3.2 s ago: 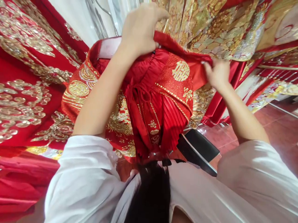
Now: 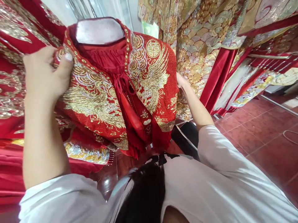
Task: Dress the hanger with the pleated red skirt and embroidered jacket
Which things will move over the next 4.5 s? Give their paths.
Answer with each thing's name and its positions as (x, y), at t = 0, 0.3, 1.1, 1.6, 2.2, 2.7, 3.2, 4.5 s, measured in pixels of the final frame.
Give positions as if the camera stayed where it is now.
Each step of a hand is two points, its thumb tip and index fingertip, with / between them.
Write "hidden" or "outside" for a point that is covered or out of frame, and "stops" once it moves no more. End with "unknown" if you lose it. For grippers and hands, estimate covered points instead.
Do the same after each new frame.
red jacket with gold phoenix embroidery: (123, 93) (131, 88) (125, 83) (129, 88) (151, 82) (130, 85) (131, 85) (130, 90)
left hand: (69, 58)/(68, 68) (75, 61)/(75, 71) outside/(43, 34) (78, 71)/(52, 68) (125, 132)/(123, 125) (138, 126)/(136, 121) (128, 142)/(129, 143) (145, 134)/(144, 132)
right hand: (166, 70)/(163, 76) (200, 67)/(211, 80) (134, 2)/(156, 14) (161, 59)/(172, 44) (156, 109)/(156, 101) (142, 114)/(140, 105) (164, 127)/(165, 125) (149, 135)/(151, 131)

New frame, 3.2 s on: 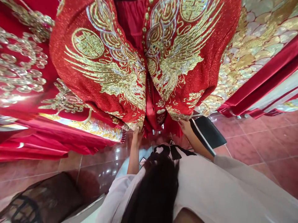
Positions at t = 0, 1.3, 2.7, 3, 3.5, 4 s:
red jacket with gold phoenix embroidery: (149, 65) (149, 71) (149, 71) (149, 71) (148, 71) (149, 73)
left hand: (140, 127)/(140, 128) (158, 123)/(157, 121) (157, 124)/(156, 123) (158, 124)/(157, 124) unknown
right hand: (179, 119)/(179, 117) (162, 125)/(164, 121) (158, 123)/(161, 123) (159, 123)/(162, 123) (157, 126)/(161, 129) (158, 126)/(160, 129)

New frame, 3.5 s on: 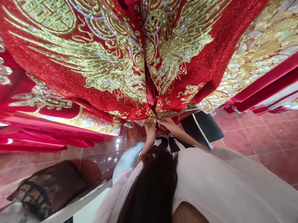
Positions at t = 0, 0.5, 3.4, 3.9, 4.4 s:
red jacket with gold phoenix embroidery: (147, 59) (148, 62) (145, 68) (142, 67) (148, 62)

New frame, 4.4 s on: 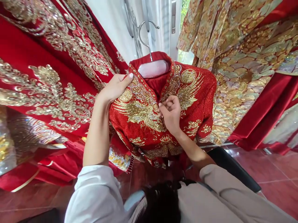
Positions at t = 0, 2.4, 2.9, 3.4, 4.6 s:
red jacket with gold phoenix embroidery: (161, 111) hidden hidden (225, 183) (202, 167)
pleated red skirt: (175, 164) (159, 114) (155, 112) (154, 106) (160, 111)
left hand: (136, 74)/(127, 88) (118, 118)/(117, 112) (127, 119)/(120, 106) (155, 121)/(153, 117) (148, 111)/(146, 108)

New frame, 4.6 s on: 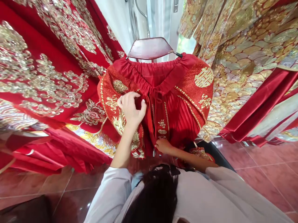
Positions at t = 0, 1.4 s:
left hand: (143, 100)/(141, 96) (151, 108)/(155, 103)
right hand: (155, 142)/(158, 144) (159, 116)/(156, 113)

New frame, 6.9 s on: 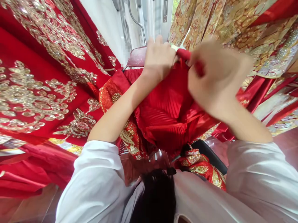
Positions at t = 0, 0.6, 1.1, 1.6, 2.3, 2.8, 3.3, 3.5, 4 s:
pleated red skirt: (161, 111) (150, 111) (148, 112) (150, 110) (154, 109) (152, 109) (152, 112) (153, 112) (151, 110)
left hand: (175, 55)/(173, 57) (105, 65)/(107, 62) (103, 65)/(108, 82) (107, 64)/(109, 79) (105, 69)/(116, 74) unknown
right hand: (189, 73)/(184, 76) (158, 63)/(164, 60) (146, 58)/(160, 59) (168, 64)/(171, 72) (192, 67)/(196, 78) (173, 64)/(173, 65) (183, 60)/(179, 72) (190, 69)/(185, 81) (185, 66)/(187, 69)

